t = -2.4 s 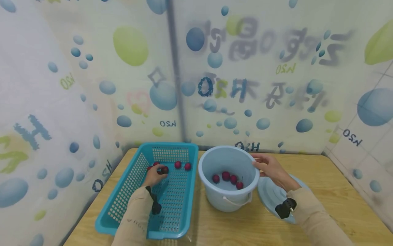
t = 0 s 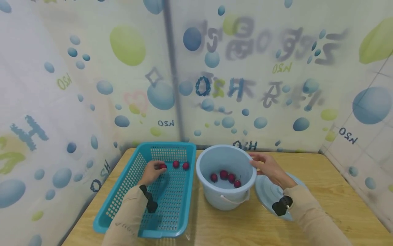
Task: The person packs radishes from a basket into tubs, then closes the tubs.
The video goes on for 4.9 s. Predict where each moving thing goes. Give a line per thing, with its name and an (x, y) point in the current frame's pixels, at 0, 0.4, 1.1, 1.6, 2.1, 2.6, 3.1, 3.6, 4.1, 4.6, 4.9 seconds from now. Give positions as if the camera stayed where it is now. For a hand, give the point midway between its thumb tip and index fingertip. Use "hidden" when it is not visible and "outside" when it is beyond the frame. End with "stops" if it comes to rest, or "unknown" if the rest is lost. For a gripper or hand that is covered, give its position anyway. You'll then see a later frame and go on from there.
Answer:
dark red radish: (163, 167) (166, 161) (176, 155) (183, 154) (197, 153) (209, 154) (215, 155) (218, 157) (220, 178) hidden hidden
left hand: (161, 166) (165, 161) (175, 154) (182, 152) (195, 152) (208, 154) (215, 155) (217, 157) (216, 156) (200, 152) (187, 154)

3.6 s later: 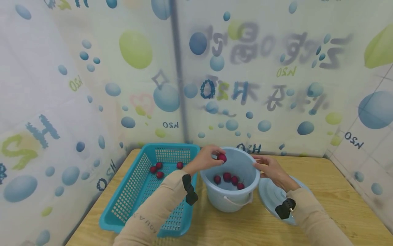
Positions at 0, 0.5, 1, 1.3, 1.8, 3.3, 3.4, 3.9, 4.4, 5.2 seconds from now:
dark red radish: (222, 158) (224, 180) hidden hidden hidden hidden hidden hidden hidden hidden
dark red radish: (160, 175) (160, 175) (160, 175) (160, 175) (160, 175) (158, 173) (158, 173) (159, 175) (159, 176) (164, 168)
left hand: (221, 159) (220, 157) (204, 153) (191, 154) (171, 158) (158, 173) (157, 173) (156, 175) (155, 176) (162, 167)

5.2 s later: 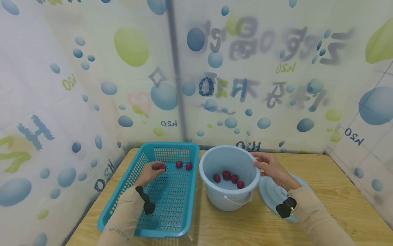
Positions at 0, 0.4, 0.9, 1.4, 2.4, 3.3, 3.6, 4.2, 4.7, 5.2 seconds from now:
dark red radish: (163, 167) (171, 163) (177, 158) (189, 156) (218, 155) (226, 160) (232, 176) hidden hidden hidden
left hand: (161, 167) (170, 163) (176, 158) (187, 155) (218, 156) (226, 161) (226, 159) (208, 151) (194, 151) (187, 157)

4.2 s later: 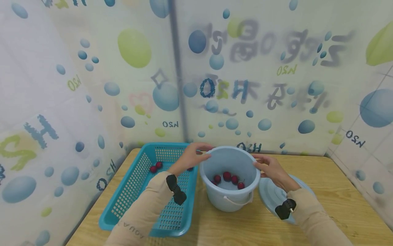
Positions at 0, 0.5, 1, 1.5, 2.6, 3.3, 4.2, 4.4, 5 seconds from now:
left hand: (209, 151) (195, 152) (188, 157) (186, 163) (187, 166) (187, 166) (186, 171) stops

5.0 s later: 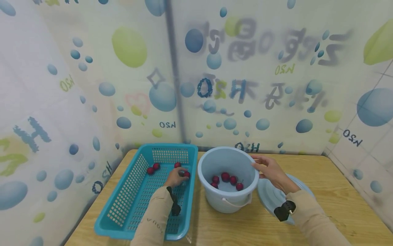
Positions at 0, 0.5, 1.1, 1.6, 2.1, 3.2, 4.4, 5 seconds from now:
dark red radish: (187, 174) (187, 176) (187, 176) (183, 174) (183, 170) (204, 161) (222, 172) hidden
left hand: (184, 175) (182, 176) (184, 176) (182, 175) (182, 171) (203, 162) (221, 157) (203, 151)

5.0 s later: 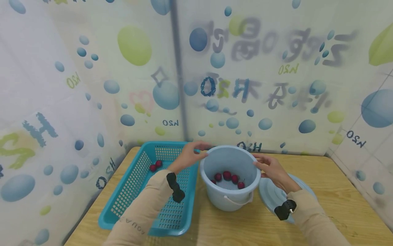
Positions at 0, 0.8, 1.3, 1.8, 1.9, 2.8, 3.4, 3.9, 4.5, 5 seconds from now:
dark red radish: (180, 163) (180, 163) (180, 163) (180, 163) (180, 163) (177, 165) (178, 168) (178, 164) (185, 156) (192, 150)
left hand: (206, 150) (180, 155) (177, 162) (179, 163) (179, 163) (178, 168) (178, 170) (177, 164) (184, 156) (192, 151)

